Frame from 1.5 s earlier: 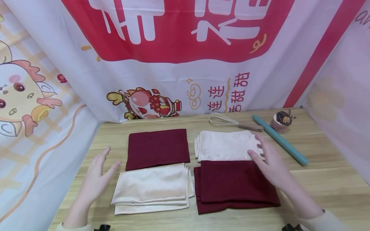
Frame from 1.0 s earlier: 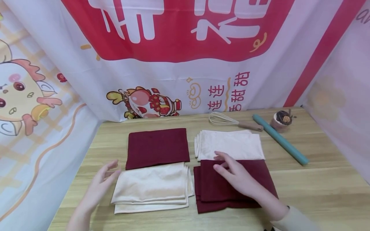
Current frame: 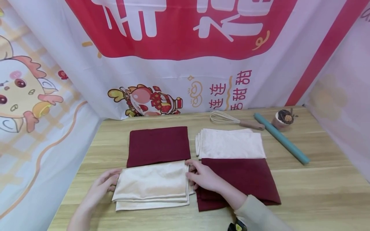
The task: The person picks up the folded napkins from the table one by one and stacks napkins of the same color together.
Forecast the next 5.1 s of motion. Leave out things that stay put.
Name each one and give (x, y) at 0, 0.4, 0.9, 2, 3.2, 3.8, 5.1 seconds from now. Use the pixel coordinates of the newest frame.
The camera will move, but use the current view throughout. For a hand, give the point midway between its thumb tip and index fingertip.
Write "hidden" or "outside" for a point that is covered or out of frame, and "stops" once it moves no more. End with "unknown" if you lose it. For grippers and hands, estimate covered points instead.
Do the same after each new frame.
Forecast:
folded cream napkin: (153, 185) (153, 185) (152, 184) (146, 181) (182, 154) (219, 142) (229, 141)
left hand: (117, 171) (120, 171) (127, 171) (115, 169) (151, 141) (187, 131) (195, 138)
right hand: (182, 167) (178, 167) (174, 169) (172, 166) (209, 139) (242, 126) (252, 132)

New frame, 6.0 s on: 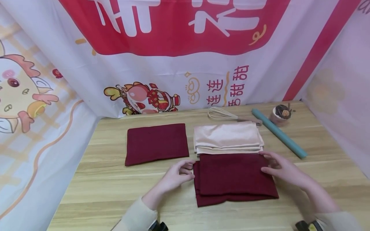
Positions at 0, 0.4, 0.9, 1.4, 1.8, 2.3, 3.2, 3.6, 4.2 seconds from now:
folded burgundy napkin: (235, 178) (235, 178) (234, 179) (232, 180) (219, 180) (190, 163) (160, 136) stops
left hand: (192, 168) (199, 170) (203, 167) (201, 172) (190, 170) (162, 155) (135, 131) (136, 134) (131, 132)
right hand: (256, 159) (253, 164) (251, 167) (247, 166) (238, 166) (212, 149) (177, 125) (179, 127) (183, 128)

